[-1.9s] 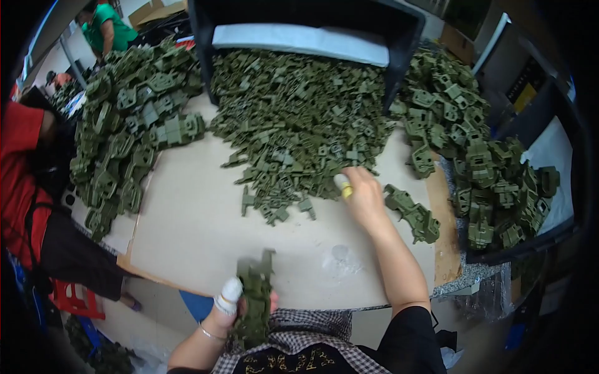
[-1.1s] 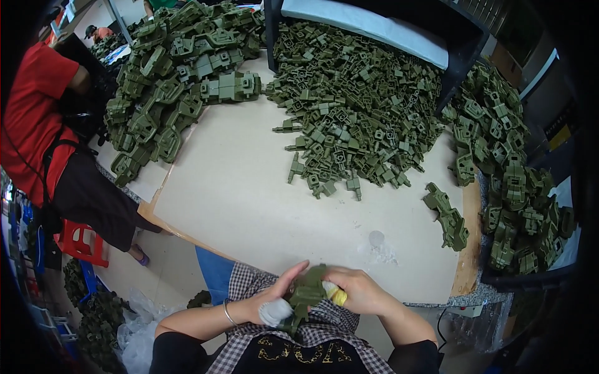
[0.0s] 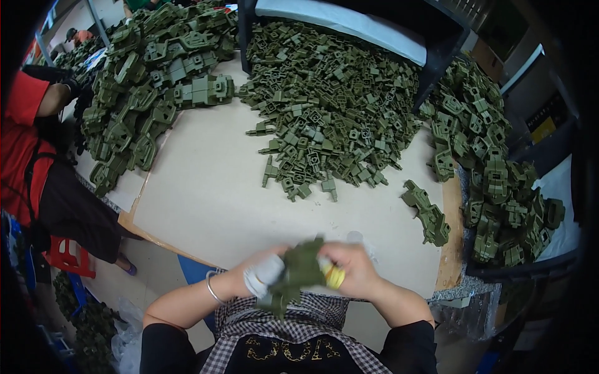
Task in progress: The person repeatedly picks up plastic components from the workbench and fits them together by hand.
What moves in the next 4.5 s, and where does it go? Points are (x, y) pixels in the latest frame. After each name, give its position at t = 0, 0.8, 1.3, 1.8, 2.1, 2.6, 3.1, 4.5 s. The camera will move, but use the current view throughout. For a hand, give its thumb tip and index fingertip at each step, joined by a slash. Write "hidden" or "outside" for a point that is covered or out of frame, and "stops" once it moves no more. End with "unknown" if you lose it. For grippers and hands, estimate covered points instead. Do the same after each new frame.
green toy vehicle body half: (295, 273) (265, 215) (306, 221) (318, 287) (321, 269) (332, 258) (252, 232) (266, 227)
green toy vehicle body half: (426, 214) (426, 214) (426, 214) (426, 214) (426, 213) (426, 211) (425, 209) (273, 217)
small green plastic axle piece: hidden (291, 187) hidden hidden hidden hidden (267, 197) hidden
small green plastic axle piece: hidden (278, 263) (306, 271) hidden hidden hidden (277, 273) hidden
left hand: (289, 274)/(300, 264) (234, 242)/(271, 236) (291, 262)/(297, 247) (311, 301)/(301, 259) (307, 283)/(301, 255) (301, 298)/(287, 253) (224, 248)/(263, 227) (269, 227)/(275, 209)
right hand: (316, 273)/(311, 258) (311, 278)/(298, 263) (334, 285)/(321, 273) (285, 286)/(285, 266) (256, 300)/(250, 282) (301, 287)/(299, 270) (426, 230)/(447, 206) (283, 271)/(307, 222)

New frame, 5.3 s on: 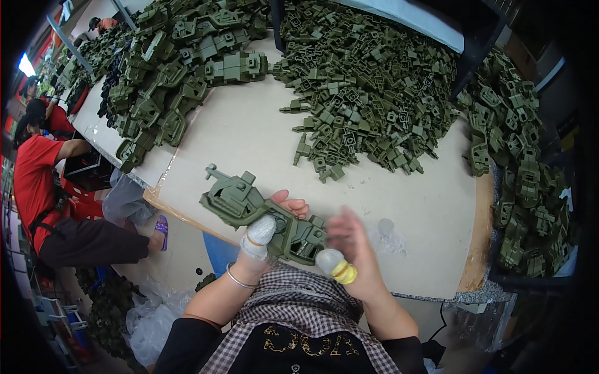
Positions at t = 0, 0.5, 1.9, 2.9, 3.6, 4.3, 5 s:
green toy vehicle body half: (265, 221) (311, 230) (329, 219) (112, 61) hidden hidden hidden
green toy vehicle body half: (267, 211) (317, 221) (326, 208) (111, 56) hidden hidden hidden
green toy vehicle body half: (475, 152) (475, 152) (475, 152) (475, 152) (464, 144) (329, 255) (296, 274)
green toy vehicle body half: (483, 152) (483, 152) (483, 152) (483, 152) (473, 146) (361, 249) (440, 215)
left hand: (268, 215)/(287, 193) (324, 226)/(323, 193) (295, 231)/(298, 201) (112, 73)/(102, 71) (131, 90)/(115, 70) (332, 268)/(326, 220) (284, 246)/(314, 253)
right hand: (317, 263)/(342, 212) (340, 247)/(340, 201) (322, 221)/(316, 186) (428, 223)/(443, 190) (480, 172)/(476, 164) (347, 262)/(370, 217) (363, 181)/(350, 158)

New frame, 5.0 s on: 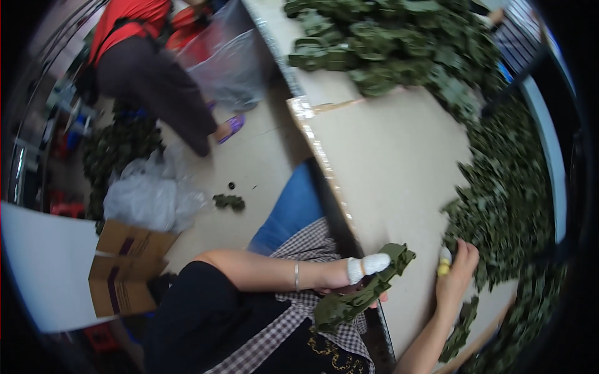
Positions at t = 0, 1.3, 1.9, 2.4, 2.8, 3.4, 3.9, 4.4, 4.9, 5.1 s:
green toy vehicle body half: (363, 290) (368, 321) (363, 326) (388, 229) (391, 220) (413, 312) (413, 286) (396, 217) (425, 257) (413, 260)
green toy vehicle body half: (460, 330) (460, 330) (460, 330) (460, 330) (460, 330) (460, 330) (460, 330) (454, 321) (417, 265) (413, 262)
small green plastic axle piece: (452, 243) hidden hidden (416, 224) (421, 214) hidden hidden (419, 197) hidden hidden
small green plastic axle piece: hidden (447, 232) (447, 232) (447, 232) (433, 272) hidden hidden (375, 269) hidden hidden
left hand: (381, 264)/(389, 284) (350, 337)/(395, 297) (340, 328)/(352, 314) (366, 226)/(378, 247) (359, 225)/(376, 238) (380, 320)/(411, 278) (396, 281)/(397, 260) (374, 201)/(403, 214) (422, 264)/(430, 228) (412, 253)/(417, 229)
right hand: (451, 262)/(461, 240) (372, 320)/(377, 313) (369, 324)/(377, 313) (431, 254)/(441, 245) (417, 281)/(429, 264) (360, 297)/(368, 280) (370, 302)/(377, 288) (434, 344)/(462, 341) (388, 302)/(441, 290) (382, 306)/(436, 290)

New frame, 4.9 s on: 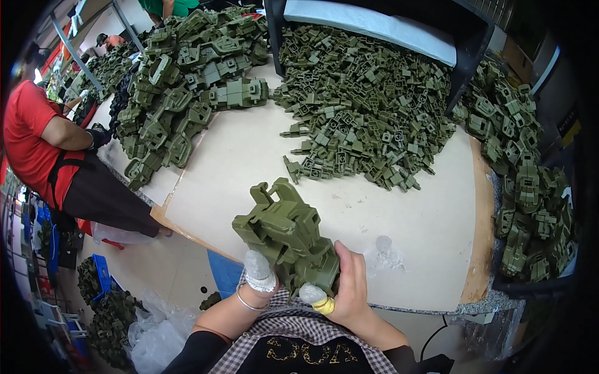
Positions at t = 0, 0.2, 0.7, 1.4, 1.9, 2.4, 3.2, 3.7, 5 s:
green toy vehicle body half: (281, 238) (282, 246) (287, 228) (265, 237) (310, 247) (306, 245) (328, 236) (322, 236) hidden
green toy vehicle body half: (301, 243) (293, 244) (294, 219) (266, 228) (316, 238) (314, 236) (327, 226) (322, 227) hidden
left hand: (258, 254)/(280, 210) (257, 249)/(281, 217) (276, 226)/(294, 209) (269, 232)/(283, 209) (308, 243)/(309, 213) (315, 243)/(325, 226) (292, 243)/(298, 215) (296, 245)/(301, 220) (150, 98)/(130, 79)
right hand: (302, 290)/(342, 242) (300, 296)/(333, 247) (301, 276)/(329, 231) (301, 279)/(328, 232) (338, 264)/(339, 218) (335, 258)/(334, 220) (321, 237)/(317, 209) (312, 248)/(313, 217) (505, 195)/(511, 188)

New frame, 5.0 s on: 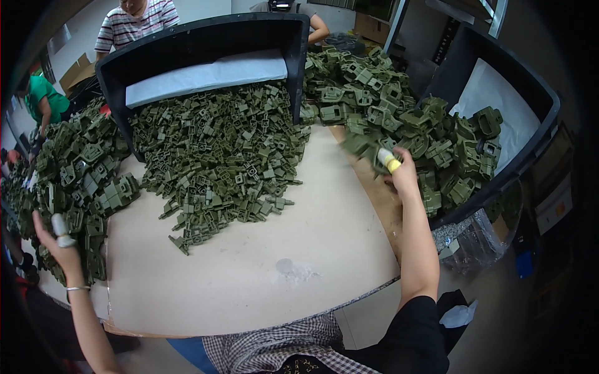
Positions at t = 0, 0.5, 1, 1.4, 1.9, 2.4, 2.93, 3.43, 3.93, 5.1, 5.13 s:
green toy vehicle body half: (367, 150) (236, 284) (252, 306) (200, 319) (210, 322) (248, 334) (270, 347) (245, 323) (177, 315) (268, 310) (268, 311)
green toy vehicle body half: (373, 143) (243, 273) (277, 296) (310, 243) stops
small green plastic axle piece: hidden hidden hidden hidden (287, 195) hidden hidden hidden (176, 290) hidden hidden
left hand: (55, 225)/(36, 213) (223, 285)/(225, 256) (264, 313)/(247, 281) (167, 301)/(195, 291) (173, 302)/(213, 288) (258, 346)/(235, 308) (269, 358)/(270, 349) (250, 337)/(253, 329) (167, 334)/(194, 321) (258, 343)/(223, 313) (260, 343)/(225, 314)
right hand: (385, 156)/(390, 147) (289, 270)/(270, 261) (263, 306)/(256, 269) (302, 210)/(302, 188) (296, 214)/(287, 204) (268, 325)/(256, 317) (271, 331)/(259, 327) (261, 320)/(252, 315) (214, 240)/(207, 227) (239, 338)/(230, 327) (240, 338)/(231, 327)

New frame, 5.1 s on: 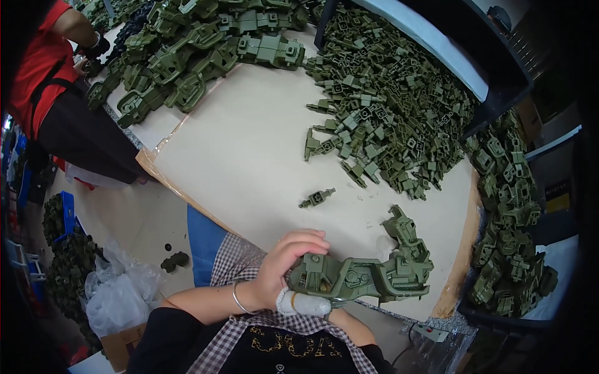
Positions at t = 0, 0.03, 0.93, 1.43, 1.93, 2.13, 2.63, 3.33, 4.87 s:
green toy vehicle body half: (360, 278) (360, 278) (257, 199) (281, 222) (278, 220) (284, 224) (293, 209) (283, 207) (313, 230)
green toy vehicle body half: (406, 237) (406, 237) (399, 244) (302, 227) (307, 225) (296, 222) (302, 201) (292, 200) (322, 223)
left hand: (324, 301)/(323, 251) (325, 303)/(324, 254) (220, 208)/(268, 187) (262, 233)/(284, 189) (279, 234)/(295, 201) (280, 224)/(296, 198) (296, 208)/(305, 193) (288, 219)/(297, 193) (326, 233)/(336, 213)
right hand: (296, 278)/(296, 261) (296, 279)/(296, 261) (393, 273)/(424, 253) (299, 271)/(349, 234) (294, 278)/(336, 235) (291, 273)/(334, 233) (298, 255)/(336, 218) (294, 252)/(334, 212) (339, 250)/(347, 210)

